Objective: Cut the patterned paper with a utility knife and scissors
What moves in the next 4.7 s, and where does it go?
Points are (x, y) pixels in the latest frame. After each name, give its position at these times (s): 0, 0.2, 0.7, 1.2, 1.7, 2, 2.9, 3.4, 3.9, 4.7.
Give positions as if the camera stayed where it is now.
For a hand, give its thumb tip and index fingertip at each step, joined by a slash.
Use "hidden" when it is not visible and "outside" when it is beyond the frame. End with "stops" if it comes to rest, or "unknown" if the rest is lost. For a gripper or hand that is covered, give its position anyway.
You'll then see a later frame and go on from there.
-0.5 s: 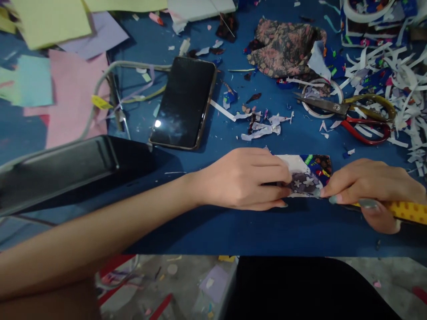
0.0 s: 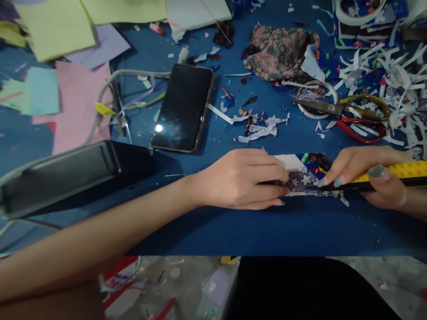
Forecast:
yellow utility knife: (386, 176) (382, 176) (403, 155) (385, 160) (406, 170) (414, 193) (405, 147) (418, 124) (411, 126) (370, 222)
star-patterned patchwork paper: (302, 175) (301, 175) (304, 176) (306, 179) (316, 174) (298, 183) (304, 180) (303, 182) (303, 183) (296, 179)
left hand: (283, 201)/(283, 196) (283, 201)/(283, 195) (283, 198)/(285, 194) (285, 199)/(284, 198) (284, 177)/(290, 172) (272, 152)/(287, 153) (276, 163)/(284, 168) (285, 175)/(284, 174) (285, 189)/(285, 178) (285, 188)/(284, 179)
right hand: (371, 168)/(341, 190) (355, 174)/(334, 193) (366, 163)/(338, 182) (336, 145)/(322, 146) (341, 145)/(333, 162) (341, 173)/(337, 190) (325, 145)/(315, 136) (358, 141)/(334, 138) (354, 140)/(335, 142) (312, 215)/(308, 212)

